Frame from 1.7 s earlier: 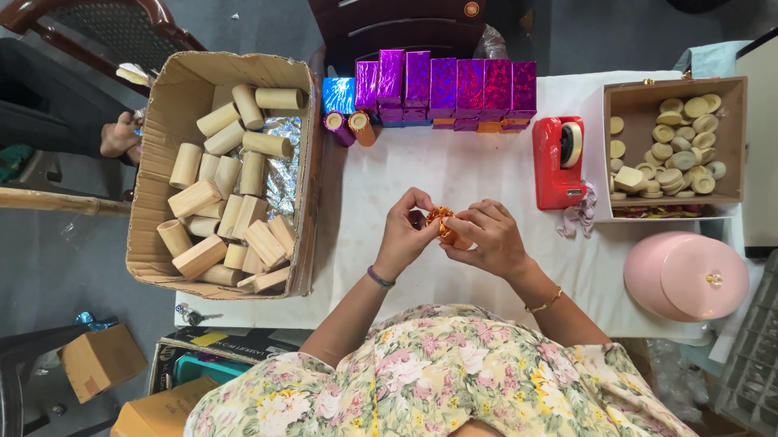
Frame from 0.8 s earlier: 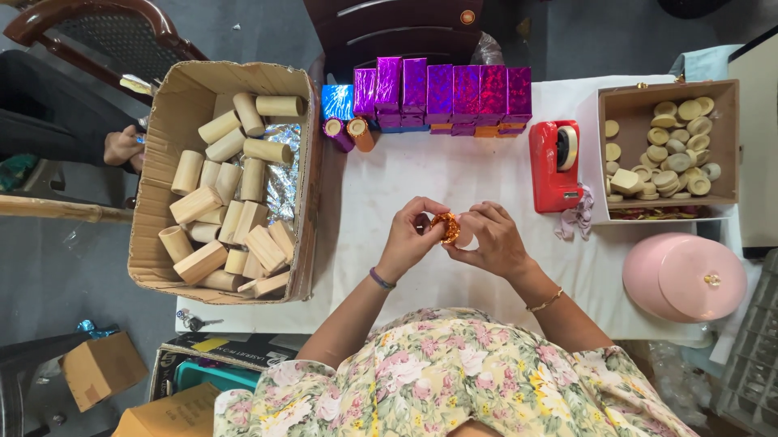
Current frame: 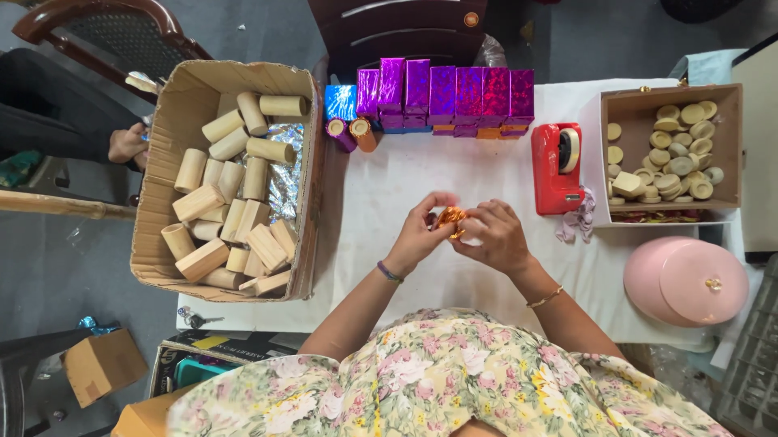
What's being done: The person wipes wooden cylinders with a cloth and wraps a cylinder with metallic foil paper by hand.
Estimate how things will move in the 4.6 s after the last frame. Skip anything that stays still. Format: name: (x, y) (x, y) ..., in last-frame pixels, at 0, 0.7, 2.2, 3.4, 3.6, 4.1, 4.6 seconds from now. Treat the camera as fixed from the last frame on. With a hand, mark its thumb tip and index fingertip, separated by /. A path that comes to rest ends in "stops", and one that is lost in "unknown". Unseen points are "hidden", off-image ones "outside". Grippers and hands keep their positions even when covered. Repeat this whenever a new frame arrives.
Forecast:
orange foil-wrapped cylinder: (455, 223) (494, 218) (472, 225) (462, 217) (456, 243) (456, 249) (460, 192)
round wooden cap: hidden hidden (472, 220) (461, 213) (457, 233) (452, 221) (477, 165)
left hand: (455, 223)/(454, 200) (498, 246)/(500, 219) (467, 228)/(472, 217) (462, 228)/(458, 191) (444, 268)/(459, 207) (444, 266)/(455, 207) (455, 235)/(429, 205)
right hand: (453, 236)/(466, 221) (491, 228)/(523, 199) (468, 235)/(482, 217) (463, 235)/(476, 207) (469, 256)/(474, 179) (470, 261)/(438, 182) (452, 199)/(468, 172)

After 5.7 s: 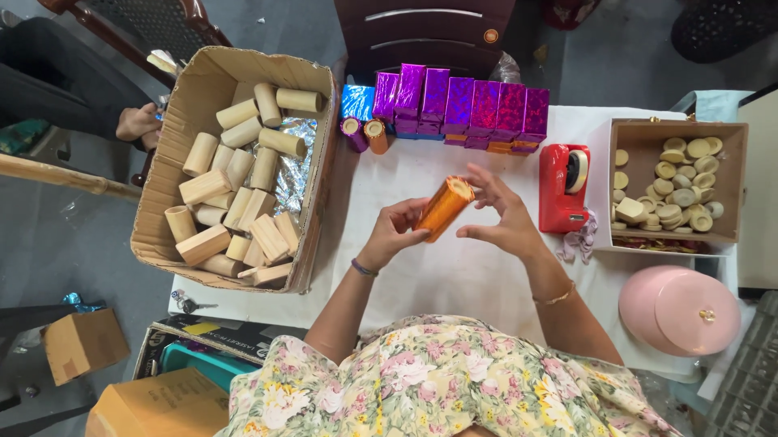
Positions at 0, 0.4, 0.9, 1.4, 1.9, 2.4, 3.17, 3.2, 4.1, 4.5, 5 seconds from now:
orange foil-wrapped cylinder: (444, 209) (440, 215) (413, 182) (389, 149) (387, 144) (398, 138) stops
round wooden cap: (461, 187) (469, 210) (421, 180) (390, 146) (393, 138) (397, 130) stops
light pink cloth: (580, 240) (580, 240) (580, 240) (580, 240) (580, 240) (580, 240) (580, 240) (580, 240) (580, 233) (568, 252) (546, 258)
plain wooden cylinder: (265, 169) (265, 169) (265, 169) (265, 169) (265, 169) (265, 169) (265, 169) (265, 169) (265, 169) (265, 169) (284, 171)
left hand: (428, 233)/(432, 201) (428, 239)/(422, 178) (389, 247)/(375, 223) (390, 249)/(374, 226) (395, 252)/(375, 228) (396, 249)/(377, 225) (393, 243)/(377, 221) (393, 242)/(377, 221) (293, 204)/(273, 190) (272, 199)/(240, 183) (303, 190)/(278, 158)
right hand: (458, 231)/(468, 168) (452, 237)/(447, 200) (420, 195)/(417, 171) (400, 163)/(392, 140) (400, 158)/(389, 131) (406, 191)/(402, 180) (463, 232)/(463, 212) (476, 233)/(477, 216) (567, 236)/(588, 229) (544, 268)/(549, 264) (502, 280)/(526, 262)

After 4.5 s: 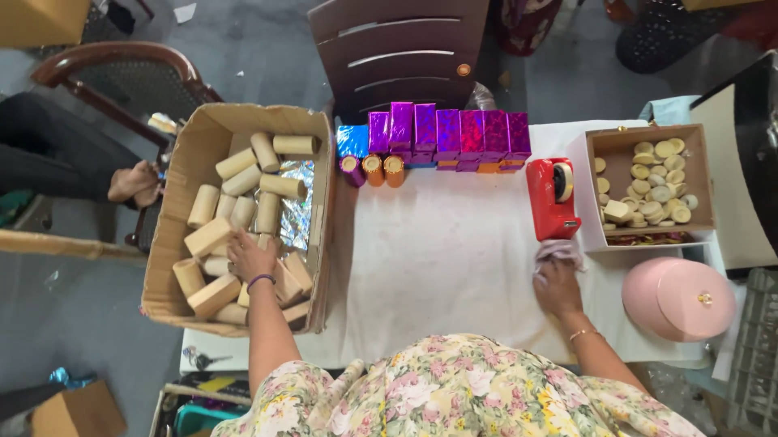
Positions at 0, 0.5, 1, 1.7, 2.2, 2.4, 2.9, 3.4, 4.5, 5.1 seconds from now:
light pink cloth: (559, 254) (541, 262) (520, 276) (419, 294) (436, 289) (470, 270) (446, 263) (450, 272) (433, 274) (444, 272)
plain wooden cylinder: (267, 214) (285, 211) (270, 205) (410, 269) (425, 265) (430, 260) (441, 272) (442, 275) (428, 276) (438, 281)
left hand: (272, 240)/(239, 228) (301, 228)/(276, 200) (262, 214)/(257, 204) (412, 266)/(418, 261) (426, 260)/(433, 258) (411, 260)/(421, 254) (429, 264)/(438, 262) (439, 251)/(432, 242) (402, 237)/(410, 232) (414, 246)/(418, 231)
right hand: (539, 273)/(543, 268) (503, 289)/(522, 269) (498, 289)/(502, 282) (419, 290)/(416, 250) (428, 288)/(424, 243) (468, 283)/(459, 254) (438, 294)/(435, 250) (436, 292)/(441, 254) (425, 296)/(418, 253) (433, 298)/(427, 250)

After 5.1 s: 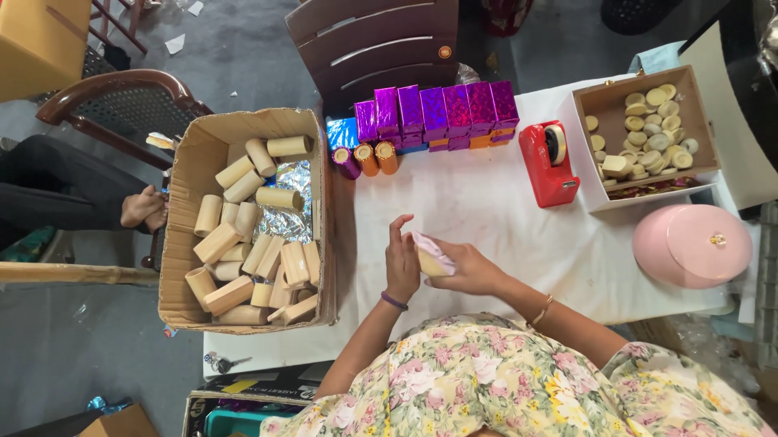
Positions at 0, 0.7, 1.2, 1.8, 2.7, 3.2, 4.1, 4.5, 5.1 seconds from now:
left hand: (407, 232)/(410, 217) (398, 224)/(423, 236) (400, 219)/(422, 237) (411, 221)/(425, 240) (414, 222)/(419, 243) (408, 223)/(417, 244) (405, 245)/(405, 205) (402, 242)/(404, 207) (402, 235)/(412, 217)
right hand: (433, 281)/(422, 235) (435, 280)/(427, 245) (430, 283)/(424, 241) (435, 283)/(430, 243) (434, 281)/(423, 248) (443, 274)/(430, 234) (435, 278)/(425, 250) stops

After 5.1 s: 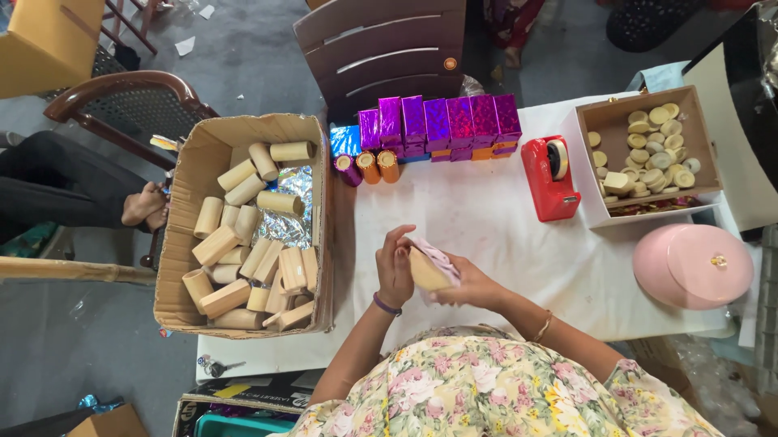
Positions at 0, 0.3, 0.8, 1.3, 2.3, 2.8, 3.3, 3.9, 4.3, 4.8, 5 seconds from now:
light pink cloth: (438, 259) (427, 246) (435, 232) (441, 225) (430, 214) (431, 216) (437, 219) (442, 219) (470, 227) (471, 248) (463, 246)
plain wooden cylinder: (427, 269) (427, 264) (450, 254) (444, 265) (445, 264) (441, 260) (445, 262) (449, 257) (452, 254) (449, 234) (436, 235)
left hand: (401, 243)/(412, 224) (406, 231)/(411, 223) (466, 277)/(457, 269) (472, 270)/(447, 243) (423, 241)/(435, 226) (423, 243)/(420, 220) (423, 244)/(421, 216) (429, 241)/(435, 218) (442, 242)/(425, 210) (450, 246)/(442, 220) (412, 226)/(416, 221)
right hand: (434, 293)/(424, 255) (432, 282)/(421, 243) (460, 223)/(434, 231) (460, 233)/(446, 234) (438, 227)/(430, 200) (435, 234)/(436, 198) (441, 237)/(445, 200) (439, 241)/(430, 220) (456, 217)/(467, 231) (477, 217)/(467, 227) (460, 240)/(465, 233)

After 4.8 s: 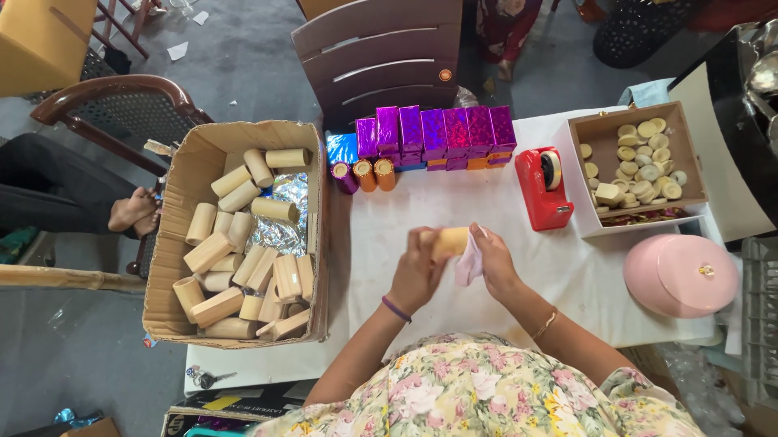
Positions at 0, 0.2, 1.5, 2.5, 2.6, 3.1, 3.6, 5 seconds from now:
light pink cloth: (469, 256) (462, 254) (453, 277) (462, 261) (447, 276) (462, 261) (474, 258) (459, 268)
plain wooden cylinder: (449, 242) (434, 243) (429, 259) (430, 254) (423, 262) (430, 255) (441, 250) (434, 255)
left hand: (450, 254)/(443, 227) (412, 233)/(415, 229) (405, 235)/(418, 250) (413, 249)/(412, 250) (400, 242)/(411, 255) (414, 251)/(412, 248) (432, 258)/(424, 245) (413, 237)/(422, 240)
right hand: (475, 226)/(465, 236) (459, 248)/(464, 241) (441, 276)/(454, 265) (447, 260)/(455, 253) (434, 279)/(447, 263) (448, 263)/(456, 252) (469, 244)/(466, 241) (444, 265)/(453, 257)

